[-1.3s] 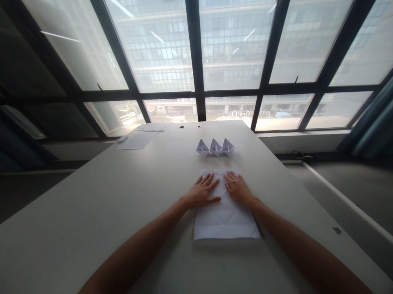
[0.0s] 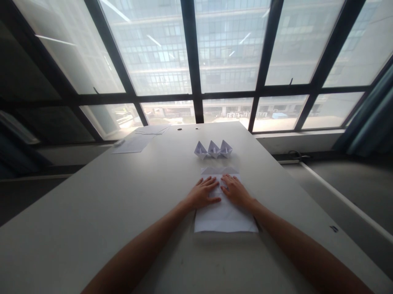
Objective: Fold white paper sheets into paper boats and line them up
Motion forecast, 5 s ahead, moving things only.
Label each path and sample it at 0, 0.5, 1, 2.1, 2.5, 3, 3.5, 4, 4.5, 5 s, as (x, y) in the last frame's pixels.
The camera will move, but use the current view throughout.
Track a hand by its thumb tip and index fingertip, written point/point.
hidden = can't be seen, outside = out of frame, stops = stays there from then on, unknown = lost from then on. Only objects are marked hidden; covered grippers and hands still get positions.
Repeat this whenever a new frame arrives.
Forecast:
creased white paper sheet: (223, 198) (223, 198) (226, 196) (226, 187) (227, 194) (223, 197) (225, 195) stops
left hand: (221, 201)/(220, 181) (221, 200)/(220, 181) (218, 192)/(219, 185) (209, 182)/(205, 169) (223, 198)/(223, 184) unknown
right hand: (222, 187)/(220, 179) (226, 199)/(222, 182) (232, 189)/(227, 187) (241, 177)/(243, 171) (236, 184)/(236, 172) (223, 196)/(219, 183) (224, 194)/(226, 180) unknown

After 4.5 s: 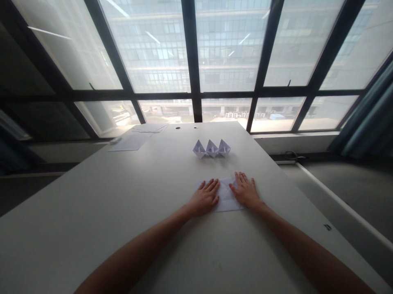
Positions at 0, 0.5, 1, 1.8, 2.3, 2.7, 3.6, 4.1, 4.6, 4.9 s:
creased white paper sheet: (223, 194) (224, 194) (224, 194) (220, 196) (220, 198) (220, 198) (221, 199) (221, 199) (221, 199) (215, 195)
right hand: (231, 184)/(236, 173) (232, 185)/(235, 173) (234, 184)/(232, 173) (225, 191)/(222, 192) (225, 194)/(220, 187) (236, 182)/(230, 176) unknown

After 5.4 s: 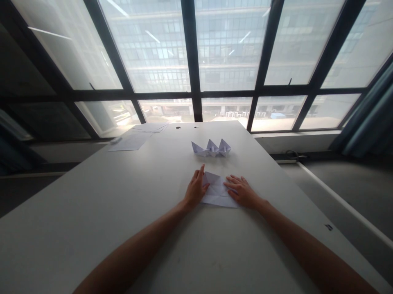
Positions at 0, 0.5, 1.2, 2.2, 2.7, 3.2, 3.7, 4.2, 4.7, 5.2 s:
creased white paper sheet: (216, 191) (223, 194) (218, 200) (217, 197) (227, 195) (221, 188) (222, 190) (219, 185) stops
left hand: (209, 182)/(206, 165) (221, 197)/(222, 189) (221, 197)/(223, 185) (212, 188)/(204, 178) (222, 206)/(227, 190) (221, 198)/(224, 192) (215, 190)/(222, 186) (223, 200)/(225, 183) (219, 197)/(213, 181) (217, 194)/(215, 181)
right hand: (229, 191)/(223, 184) (229, 192)/(223, 184) (226, 190)/(223, 182) (224, 193)/(219, 183) (232, 188)/(226, 188) (224, 197)/(225, 193) (228, 187)/(226, 184) (219, 194)/(218, 182) (224, 193)/(225, 180) (225, 193)/(226, 179)

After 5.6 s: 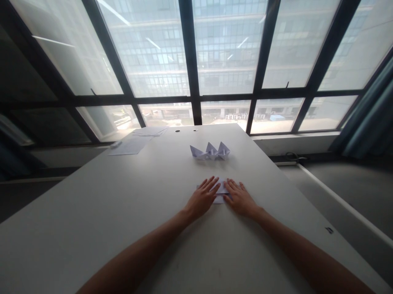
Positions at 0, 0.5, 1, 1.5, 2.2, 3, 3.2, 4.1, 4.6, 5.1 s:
creased white paper sheet: (220, 192) (220, 190) (220, 189) (219, 187) (219, 186) (220, 186) (218, 186) (220, 184) (219, 179) (220, 178)
left hand: (216, 196)/(221, 185) (218, 200)/(221, 186) (219, 199)/(220, 188) (213, 191)/(216, 188) (224, 205)/(222, 188) (222, 203)/(215, 186) (216, 196)/(207, 184) (210, 191)/(211, 181) (209, 184)/(208, 177) (213, 185)/(210, 178)
right hand: (224, 196)/(224, 182) (225, 196)/(221, 183) (224, 198)/(220, 186) (227, 190)/(221, 189) (229, 196)/(220, 186) (228, 194)/(231, 182) (228, 194)/(231, 182) (233, 188)/(230, 182) (235, 180)/(237, 174) (231, 183)/(230, 182)

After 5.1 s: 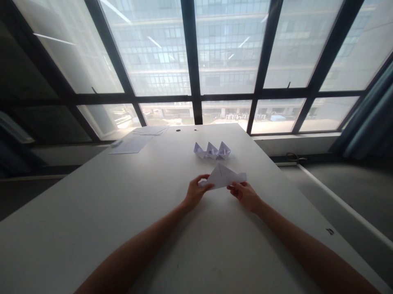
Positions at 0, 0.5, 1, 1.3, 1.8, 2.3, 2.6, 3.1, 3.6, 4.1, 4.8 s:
creased white paper sheet: (221, 177) (231, 175) (232, 174) (231, 174) (229, 175) (230, 175) (230, 176) (232, 175) (228, 177) (224, 175) (222, 174)
left hand: (214, 185)/(211, 177) (210, 180)/(212, 177) (213, 184)/(212, 182) (217, 189)/(214, 182) (216, 186)/(217, 187) (216, 188)/(217, 188) (212, 183)/(211, 179) (213, 183)/(216, 185) (217, 184)/(218, 189) (215, 183)/(215, 188) (212, 182)/(213, 186)
right hand: (232, 183)/(231, 182) (233, 182)/(235, 181) (233, 181)/(235, 180) (233, 181)/(235, 181) (232, 182)/(234, 182) (232, 182)/(234, 182) (233, 182)/(234, 181) (233, 181)/(235, 181) (231, 183)/(232, 181) (252, 171)/(246, 174) (241, 178)/(244, 174)

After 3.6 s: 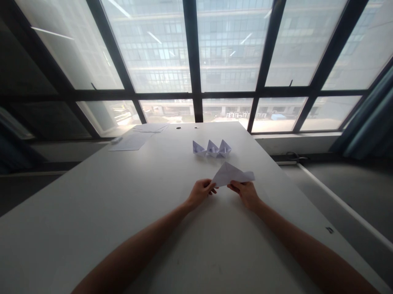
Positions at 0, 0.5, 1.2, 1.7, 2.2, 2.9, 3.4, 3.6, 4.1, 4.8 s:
creased white paper sheet: (228, 175) (224, 173) (222, 172) (223, 173) (223, 173) (223, 172) (226, 175) (227, 178) (226, 188) (223, 200)
left hand: (217, 182)/(218, 187) (215, 181)/(215, 186) (213, 180)/(213, 184) (213, 180)/(213, 184) (214, 180)/(213, 184) (213, 180)/(213, 184) (216, 184)/(217, 178) (218, 189)/(213, 170) (221, 199)/(220, 196) (223, 207)/(229, 191)
right hand: (231, 181)/(232, 179) (252, 169)/(247, 173) (242, 177)/(245, 172) (241, 178)/(239, 178) (242, 176)/(242, 176) (244, 173)/(243, 174) (246, 173)/(245, 177) (244, 174)/(245, 173) (243, 180)/(243, 181) (229, 189)/(226, 180)

